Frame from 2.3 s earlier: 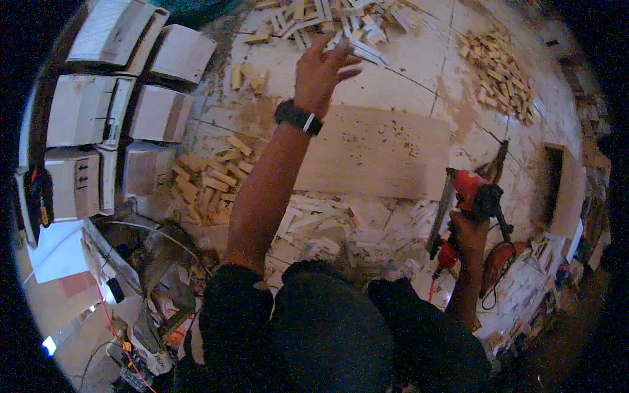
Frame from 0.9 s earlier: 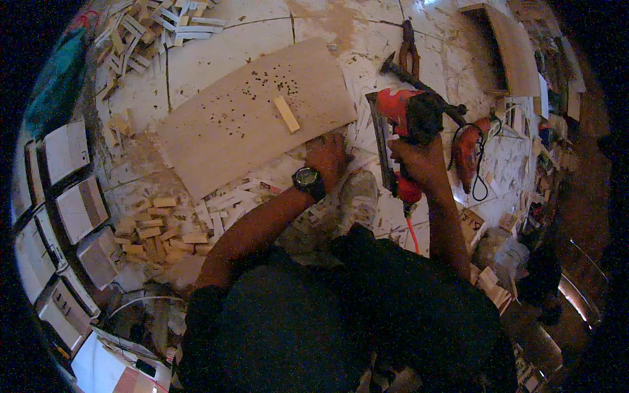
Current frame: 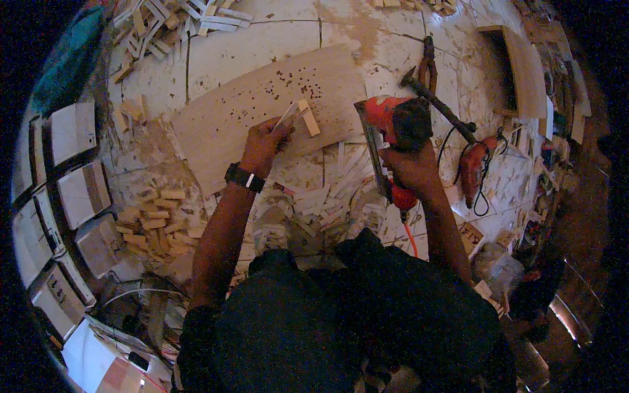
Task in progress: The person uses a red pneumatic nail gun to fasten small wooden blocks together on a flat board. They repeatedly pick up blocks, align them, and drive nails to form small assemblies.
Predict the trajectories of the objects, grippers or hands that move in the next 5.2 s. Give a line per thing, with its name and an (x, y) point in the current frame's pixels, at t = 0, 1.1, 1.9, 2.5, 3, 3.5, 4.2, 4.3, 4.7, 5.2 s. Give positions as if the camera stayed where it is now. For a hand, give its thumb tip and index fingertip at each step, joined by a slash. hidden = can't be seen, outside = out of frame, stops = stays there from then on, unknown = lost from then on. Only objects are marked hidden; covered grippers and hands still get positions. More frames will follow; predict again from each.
red pneumatic nail gun: (395, 130) (341, 128) (339, 130) (384, 133) (371, 137) (363, 135) (342, 139) (340, 139) (340, 138) (400, 118)
thin white strip: hidden hidden hidden (296, 136) (301, 132) (301, 124) (302, 124) (302, 124) (302, 124) (300, 119)
left hand: (290, 127)/(292, 125) (295, 121)/(293, 117) (293, 120)/(291, 116) (289, 140)/(287, 143) (292, 135)/(270, 126) (295, 127)/(279, 116) (293, 126)/(277, 117) (294, 127)/(278, 118) (296, 126)/(280, 118) (292, 121)/(283, 118)
right hand: (383, 154)/(389, 143) (335, 153)/(333, 132) (334, 153)/(334, 137) (369, 154)/(376, 144) (362, 165)/(365, 150) (355, 164)/(356, 149) (332, 164)/(338, 154) (331, 164)/(337, 155) (331, 164)/(334, 150) (378, 143)/(388, 127)

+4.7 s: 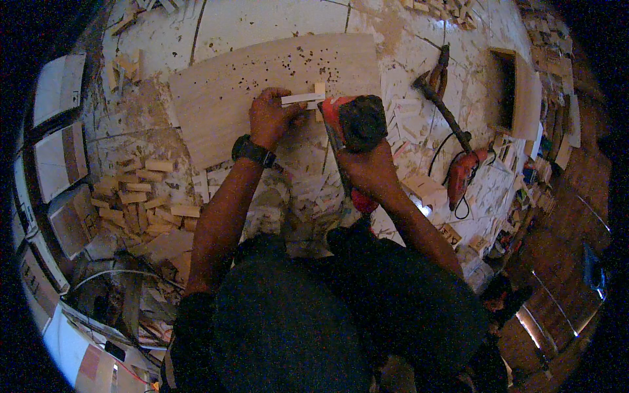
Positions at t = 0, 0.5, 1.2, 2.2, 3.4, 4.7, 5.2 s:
red pneumatic nail gun: (354, 128) (417, 119) (439, 141) (450, 160) (361, 109) (408, 113) (429, 139)
left hand: (303, 107)/(286, 96) (298, 101)/(288, 97) (164, 116)/(162, 97) (323, 128)/(307, 115) (290, 97)/(286, 96) (291, 100)/(286, 98) (345, 165)/(343, 155)
right hand: (341, 153)/(345, 139) (392, 139)/(403, 126) (419, 153)/(424, 149) (433, 172)/(439, 164) (353, 138)/(351, 116) (388, 132)/(396, 118) (413, 155)/(420, 146)

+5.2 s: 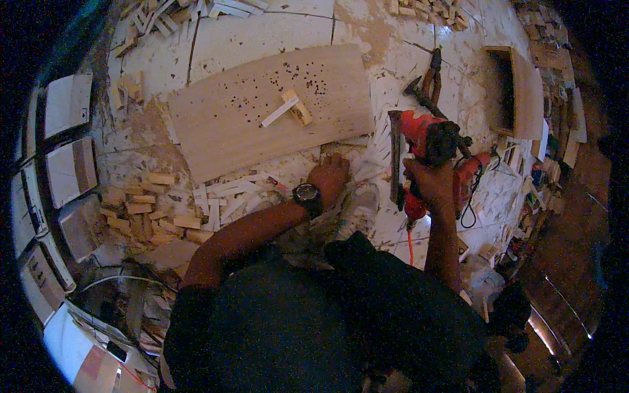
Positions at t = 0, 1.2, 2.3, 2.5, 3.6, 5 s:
red pneumatic nail gun: (423, 145) (377, 135) (376, 127) (374, 127) (381, 130) (358, 124)
thin white strip: (280, 112) (280, 112) (280, 112) (280, 112) (290, 107) (301, 103)
thin white strip: hidden hidden hidden (280, 138) (297, 113) (311, 107)
left hand: (342, 176)/(340, 167) (280, 127)/(267, 104) (266, 120)/(256, 103) (278, 144)/(283, 135) (292, 121)/(281, 113) (309, 119)/(291, 115)
right hand: (407, 163)/(414, 153) (366, 159)/(370, 138) (362, 149)/(369, 132) (359, 150)/(367, 131) (364, 152)/(371, 135) (349, 148)/(352, 129)

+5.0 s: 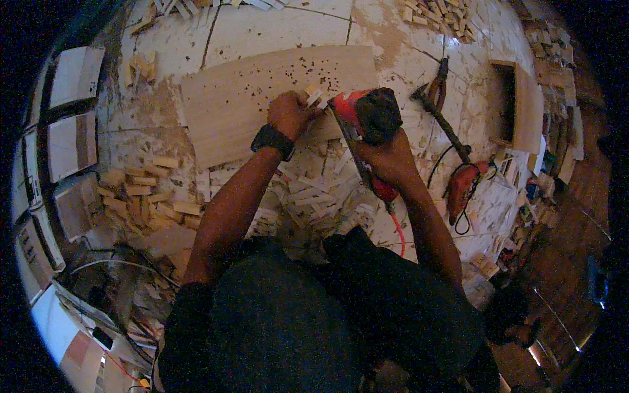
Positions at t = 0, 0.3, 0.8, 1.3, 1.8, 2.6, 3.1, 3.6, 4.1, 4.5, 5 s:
red pneumatic nail gun: (368, 122) (360, 118) (359, 121) (361, 121) (362, 119) (363, 114) (358, 109) (431, 141) (424, 137) (421, 131) (425, 135)
left hand: (318, 115)/(300, 110) (319, 113)/(307, 106) (320, 108)/(311, 105) (321, 112)/(307, 103) (313, 130)/(294, 122) (311, 116)/(303, 126) (311, 112)/(303, 122) (304, 113)/(296, 116) (217, 50)/(212, 50) (177, 184)/(154, 172) (170, 168)/(166, 142)
right hand: (358, 144)/(361, 127) (352, 141)/(355, 127) (350, 145)/(352, 133) (352, 147)/(356, 132) (353, 146)/(352, 126) (360, 139)/(362, 128) (362, 139)/(364, 126) (416, 148)/(425, 133) (413, 143)/(416, 145) (407, 149)/(414, 140) (411, 151)/(420, 139)

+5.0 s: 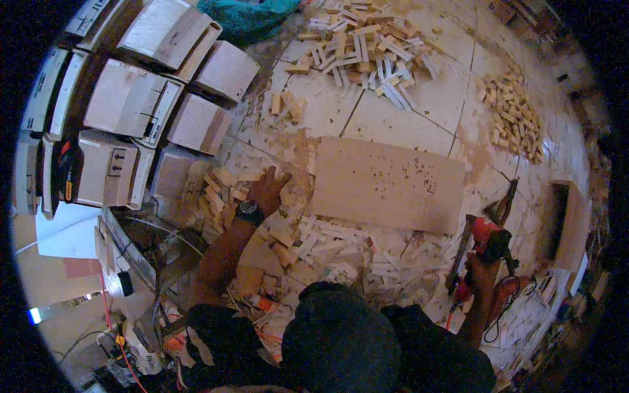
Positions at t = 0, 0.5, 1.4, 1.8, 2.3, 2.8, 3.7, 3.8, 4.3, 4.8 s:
red pneumatic nail gun: (486, 244) (466, 242) (482, 259) (477, 275) (449, 286) (440, 280) (475, 277) (475, 277) (488, 290) (490, 292)
small wooden block: hidden hidden (417, 203) (412, 203) (432, 201) stops
flat plywood scrap: hidden (455, 292) (455, 292) (455, 292) (455, 292) (448, 281) hidden hidden hidden hidden
left hand: (277, 198)/(283, 177) (304, 220)/(307, 194) (413, 214)/(425, 203) (409, 212)/(419, 190) (443, 310)/(466, 264) (423, 296)/(449, 279) (467, 297)/(469, 281) (450, 288)/(459, 266) (450, 261)/(465, 229) (407, 200)/(404, 188)
right hand: (471, 255)/(480, 247) (455, 261)/(460, 256) (469, 281)/(474, 270) (468, 292)/(479, 273) (441, 308)/(454, 275) (457, 304)/(475, 291) (472, 316)/(490, 275) (470, 331)/(490, 278) (463, 304)/(477, 289) (464, 303)/(478, 290)

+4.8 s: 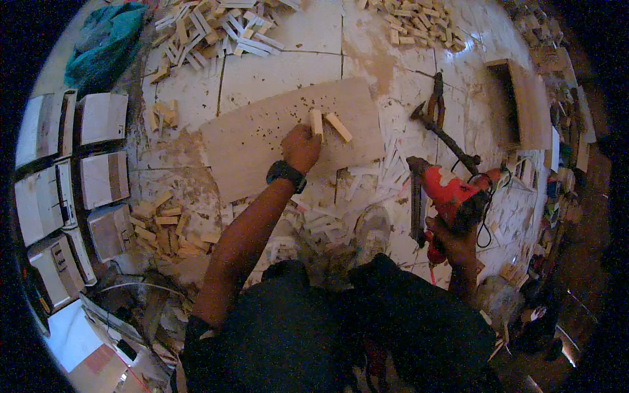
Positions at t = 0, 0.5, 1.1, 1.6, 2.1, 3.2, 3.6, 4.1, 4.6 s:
red pneumatic nail gun: (452, 204) (441, 196) (438, 196) (439, 198) (439, 195) (441, 193) (393, 166) (353, 155) (347, 154)
small wooden block: (316, 125) (318, 137) (319, 135) (318, 134) (315, 140) stops
thin white strip: hidden hidden hidden hidden hidden (317, 165) (309, 143) stops
left hand: (318, 141)/(311, 130) (323, 152)/(308, 148) (311, 142)/(319, 138) (317, 146)/(319, 145) (331, 153)/(315, 143) (314, 173)/(314, 174) (304, 145)/(302, 152) (306, 145)/(304, 146) (307, 146)/(308, 148)
right hand: (425, 227)/(438, 207) (419, 221)/(431, 206) (416, 218)/(429, 203) (416, 217)/(430, 203) (415, 217)/(426, 199) (416, 216)/(427, 198) (379, 194)/(383, 178) (344, 182)/(350, 167) (335, 175)/(339, 161)

